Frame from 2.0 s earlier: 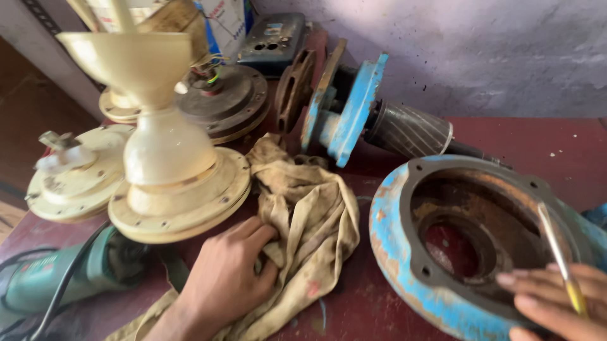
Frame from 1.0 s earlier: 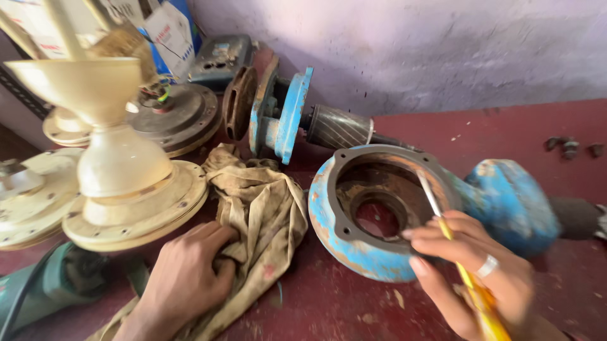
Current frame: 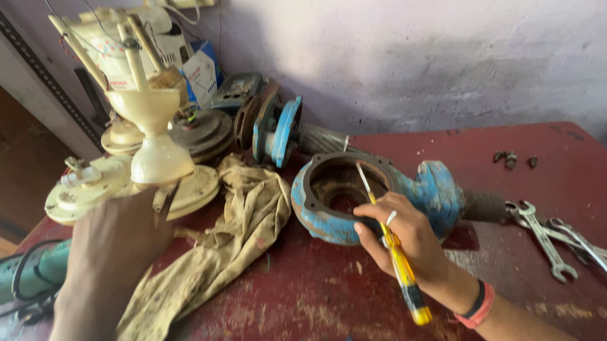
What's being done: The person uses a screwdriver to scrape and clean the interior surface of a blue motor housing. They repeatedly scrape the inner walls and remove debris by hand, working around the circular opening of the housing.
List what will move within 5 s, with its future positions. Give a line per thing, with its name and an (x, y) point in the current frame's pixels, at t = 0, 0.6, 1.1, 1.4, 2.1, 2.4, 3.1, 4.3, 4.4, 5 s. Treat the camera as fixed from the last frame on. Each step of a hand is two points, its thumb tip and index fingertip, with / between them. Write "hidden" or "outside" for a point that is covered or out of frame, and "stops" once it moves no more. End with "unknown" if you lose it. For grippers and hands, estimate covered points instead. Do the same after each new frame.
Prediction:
yellow-handled screwdriver: (392, 242) (395, 245) (399, 259) (406, 251) (385, 120) (369, 140) (364, 143) (364, 158) (370, 154) (416, 133)
blue round motor housing: (365, 197) (360, 199) (352, 197) (354, 195) (369, 199) stops
brown folded sandpaper: (166, 202) (340, 151) (333, 138) (333, 139) (323, 147) (324, 150) (326, 151) (326, 153) (328, 152) (331, 139)
dirty beige cloth rag: (232, 237) (238, 217) stops
left hand: (159, 219)/(156, 203) (331, 151)/(340, 151) (324, 138)/(332, 141) (328, 133)/(333, 119) (316, 133)/(327, 130) (317, 137)/(326, 131) (321, 138)/(332, 133) (324, 139)/(335, 137) (326, 141)/(336, 138) (330, 142)/(323, 122)
right hand: (358, 227)/(360, 213) (355, 227)/(356, 211) (359, 231)/(363, 203) (363, 221)/(364, 202) (360, 138)/(357, 148) (343, 143)/(339, 153) (333, 160)/(337, 165) (335, 186)/(336, 181) (335, 180)/(338, 178) (353, 151)/(351, 155)

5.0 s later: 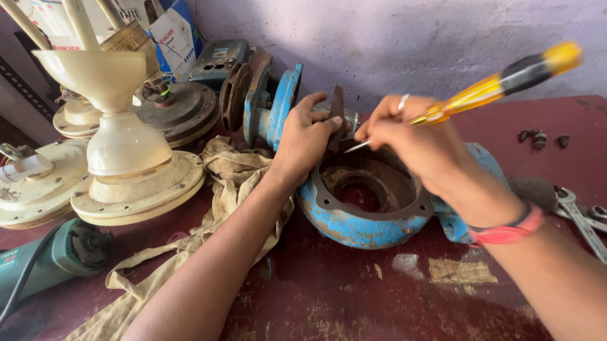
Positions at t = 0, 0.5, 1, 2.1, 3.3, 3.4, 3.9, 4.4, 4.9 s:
yellow-handled screwdriver: (455, 106) (459, 89) (474, 146) (426, 153) stops
blue round motor housing: (381, 192) (384, 191) (389, 189) (386, 192) (383, 203) stops
brown folded sandpaper: (337, 116) (347, 100) (356, 116) hidden hidden hidden hidden hidden hidden
left hand: (337, 118)/(327, 94) (342, 108)/(343, 103) (356, 120)/(354, 114) (333, 132)/(349, 120) (335, 134)/(349, 147) (337, 137)/(353, 143) stops
right hand: (370, 131)/(367, 135) (468, 99)/(464, 90) (489, 148)/(490, 146) (364, 161)/(368, 161) (366, 182)/(357, 185) (362, 182)/(348, 184) (364, 188)/(352, 187) (367, 186)/(357, 182) (349, 177)/(349, 174)

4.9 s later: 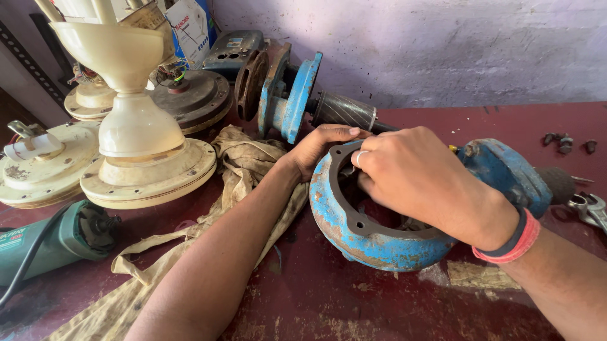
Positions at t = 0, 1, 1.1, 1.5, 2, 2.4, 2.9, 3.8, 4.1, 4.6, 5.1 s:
right hand: (370, 171)/(370, 168) (375, 180)/(370, 182) (378, 178)/(376, 182) (370, 181)/(365, 182) (364, 171)/(362, 167) (371, 183)/(362, 186) (381, 175)/(373, 179) (382, 184)/(361, 183) (385, 182)/(366, 182) (381, 188)/(364, 187) (381, 190)/(358, 193)

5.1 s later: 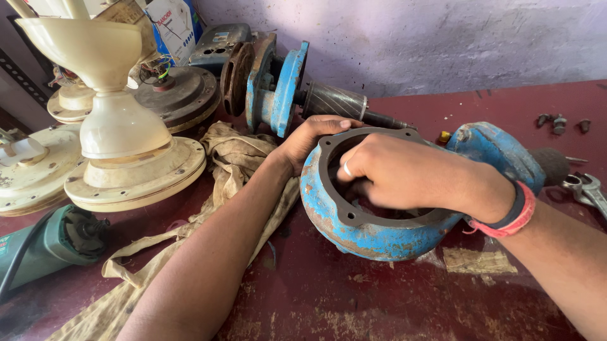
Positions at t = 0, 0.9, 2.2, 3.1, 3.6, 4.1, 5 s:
left hand: (348, 123)/(368, 128) (348, 124)/(366, 128) (351, 117)/(371, 126) (371, 128)/(385, 125) stops
right hand: (372, 180)/(349, 184) (373, 175)/(356, 177) (369, 171)/(359, 170) (369, 174)/(350, 177) (370, 173)/(353, 174) (366, 177)/(357, 178) (369, 181)/(357, 180)

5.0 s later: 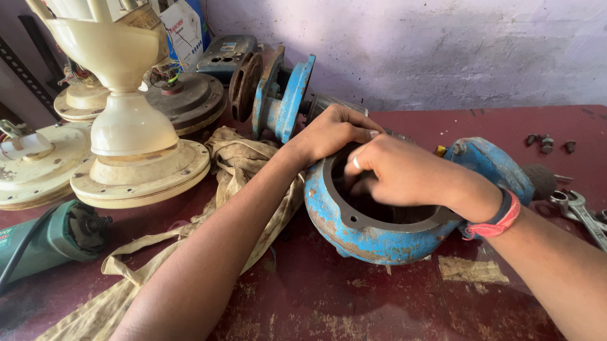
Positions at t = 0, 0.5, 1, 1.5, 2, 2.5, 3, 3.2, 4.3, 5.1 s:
right hand: (368, 187)/(356, 185) (368, 173)/(360, 172) (365, 180)/(365, 181) (378, 182)/(355, 174) (366, 192)/(341, 165) (355, 195)/(358, 180) (372, 198)/(345, 188) (374, 186)/(357, 179) (370, 181)/(363, 183) (369, 182)/(348, 181)

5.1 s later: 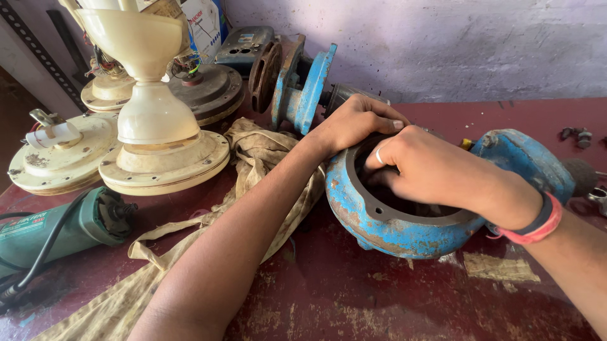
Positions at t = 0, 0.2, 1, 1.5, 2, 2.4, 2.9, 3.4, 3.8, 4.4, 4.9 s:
right hand: (394, 174)/(371, 173) (394, 170)/(383, 172) (397, 178)/(383, 174) (399, 174)/(385, 173) (409, 171)/(400, 166) (393, 175)/(386, 176) (399, 167)/(381, 165) (391, 173)/(374, 171) (401, 167)/(383, 163) (399, 170)/(389, 168) (386, 178)/(377, 175)

